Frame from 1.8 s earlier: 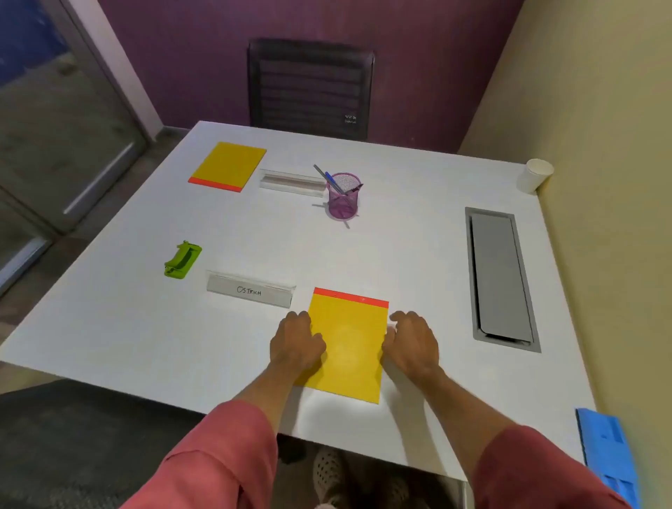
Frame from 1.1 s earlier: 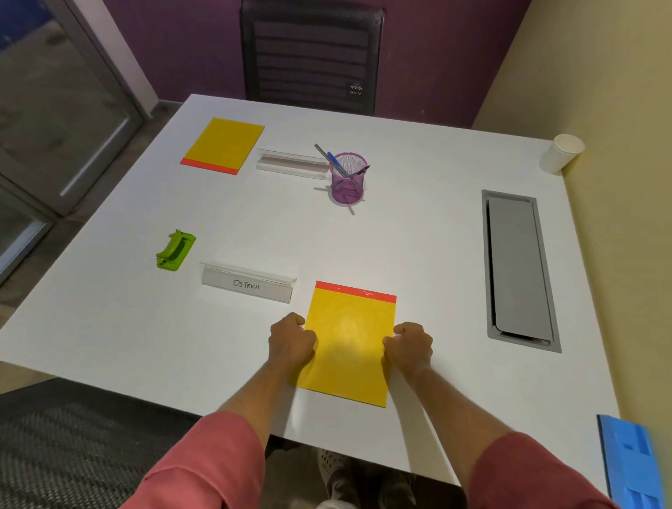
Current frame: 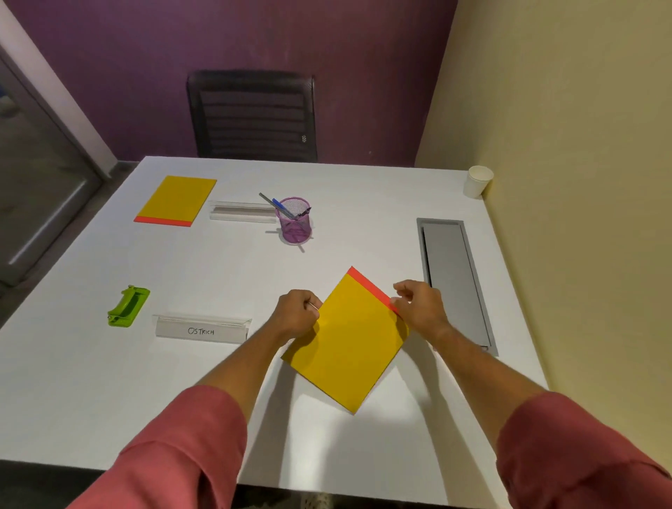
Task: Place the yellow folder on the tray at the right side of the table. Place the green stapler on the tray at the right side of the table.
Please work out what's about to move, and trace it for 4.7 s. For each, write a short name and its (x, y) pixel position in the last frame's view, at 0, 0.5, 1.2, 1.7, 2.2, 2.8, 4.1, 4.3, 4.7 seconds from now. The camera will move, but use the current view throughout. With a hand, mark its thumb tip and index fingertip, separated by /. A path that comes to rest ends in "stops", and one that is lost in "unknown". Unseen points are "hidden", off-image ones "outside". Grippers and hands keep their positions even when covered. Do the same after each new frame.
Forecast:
yellow folder with red strip: (350, 339) (378, 326) (457, 276) (476, 285) stops
left hand: (308, 312)/(319, 309) (354, 280)/(362, 278) (430, 283)/(412, 245) (442, 301)/(414, 259) (439, 306)/(410, 269) (432, 309)/(408, 271) (253, 309)/(202, 286) (210, 315)/(153, 299) (148, 323)/(100, 330)
right hand: (391, 298)/(396, 285) (428, 306)/(425, 302) (484, 310)/(487, 301) (489, 317)/(492, 319) (493, 318)/(489, 325) (505, 310)/(497, 318) (267, 296)/(283, 252) (223, 299)/(239, 256) (168, 299)/(186, 270)

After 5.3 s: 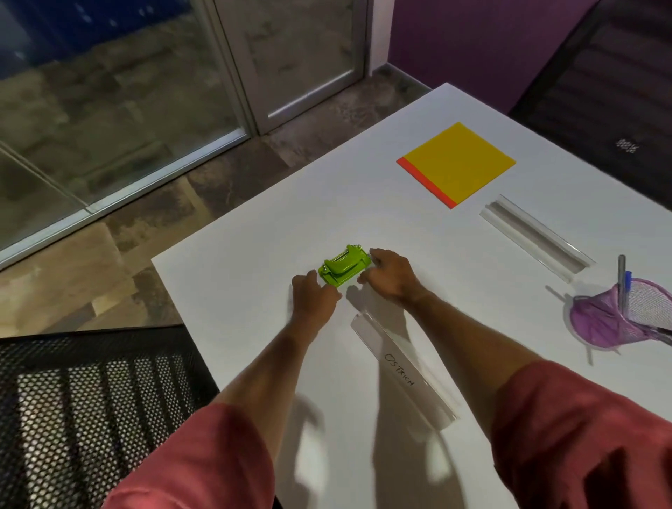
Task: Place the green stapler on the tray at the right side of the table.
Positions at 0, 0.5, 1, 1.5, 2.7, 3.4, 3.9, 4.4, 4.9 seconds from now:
green stapler (hole punch): (345, 265) (346, 266) (349, 263) (381, 256) outside outside outside outside outside
left hand: (337, 295)/(328, 288) (323, 283)/(331, 285) (329, 276)/(337, 275) (355, 259)/(366, 253) outside outside outside outside outside
right hand: (362, 279)/(370, 274) (371, 270)/(361, 267) (376, 263)/(364, 249) (424, 260)/(410, 249) outside outside outside outside outside

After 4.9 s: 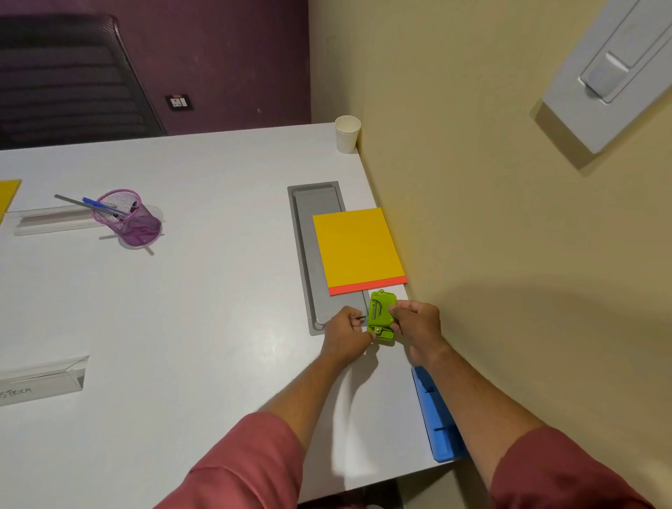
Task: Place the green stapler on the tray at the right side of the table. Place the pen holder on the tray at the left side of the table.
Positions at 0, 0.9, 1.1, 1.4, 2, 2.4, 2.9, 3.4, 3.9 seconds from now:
green stapler (hole punch): (382, 315) (391, 312) (390, 312) (392, 311) stops
left hand: (376, 337)/(362, 319) (369, 339)/(354, 296) (367, 337)/(352, 296) (360, 335)/(345, 290) (351, 333)/(328, 282) (318, 358)/(281, 307) (271, 415)/(221, 359) outside/(93, 504) outside
right hand: (390, 310)/(390, 306) (406, 308)/(402, 303) (405, 308)/(402, 303) (397, 307)/(406, 299) (370, 318)/(395, 291) (329, 348)/(356, 300) (286, 400)/(318, 336) outside/(259, 436) outside

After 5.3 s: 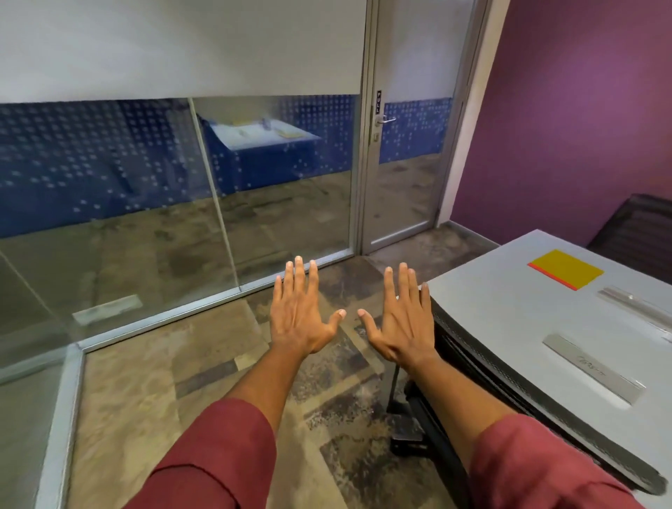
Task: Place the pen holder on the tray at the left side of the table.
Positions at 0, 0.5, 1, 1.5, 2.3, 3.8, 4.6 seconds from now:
left hand: (342, 305)/(309, 257) (322, 230)/(300, 200) (331, 191)/(319, 168) (361, 164)/(357, 143) (451, 144)/(452, 127) outside outside
right hand: (360, 305)/(390, 265) (332, 226)/(355, 205) (343, 191)/(365, 177) (371, 165)/(392, 153) (457, 146)/(478, 138) outside outside

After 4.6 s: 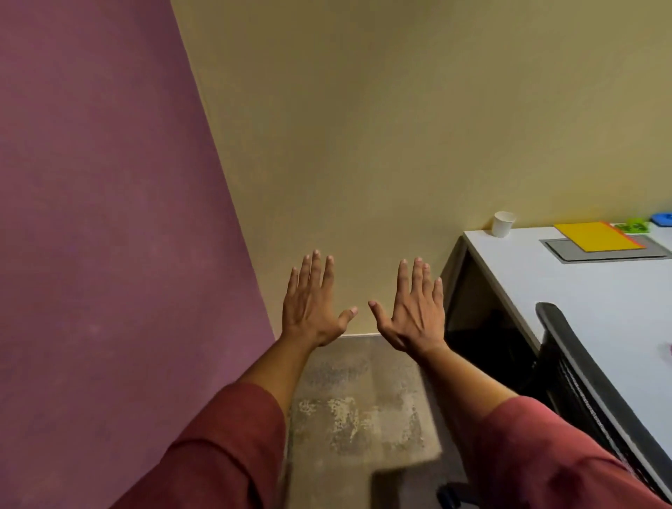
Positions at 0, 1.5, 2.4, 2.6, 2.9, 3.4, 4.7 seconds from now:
purple mesh pen holder with pens: hidden outside outside outside outside outside (597, 234)
left hand: (357, 300)/(327, 248) (569, 237)/(587, 206) (657, 289)/outside (663, 301)/outside outside outside (564, 240)/(570, 220)
right hand: (374, 294)/(409, 258) (588, 243)/(645, 249) outside outside outside outside (610, 235)/(611, 235)

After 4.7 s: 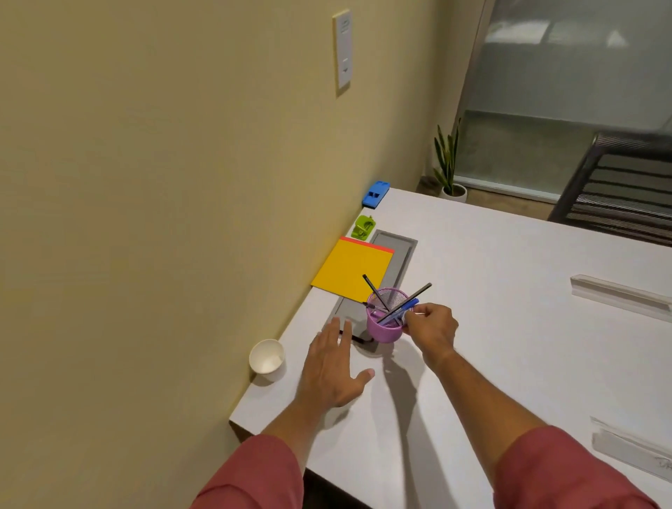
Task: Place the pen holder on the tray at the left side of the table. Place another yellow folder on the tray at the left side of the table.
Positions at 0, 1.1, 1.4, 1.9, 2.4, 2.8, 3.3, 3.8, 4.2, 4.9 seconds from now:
purple mesh pen holder with pens: (386, 316) (299, 316) (297, 315) (297, 317) (297, 317) (297, 317) hidden hidden hidden hidden
left hand: (373, 367)/(346, 317) (334, 383)/(310, 330) (333, 384)/(311, 331) (351, 376)/(333, 321) (398, 356)/(387, 298) (479, 372)/(475, 309) (632, 449)/(634, 376) outside outside outside
right hand: (404, 317)/(405, 315) (318, 314)/(316, 314) (313, 315)/(317, 313) (343, 312)/(361, 297) (414, 333)/(452, 308) (510, 372)/(572, 357) (669, 444)/outside outside outside outside

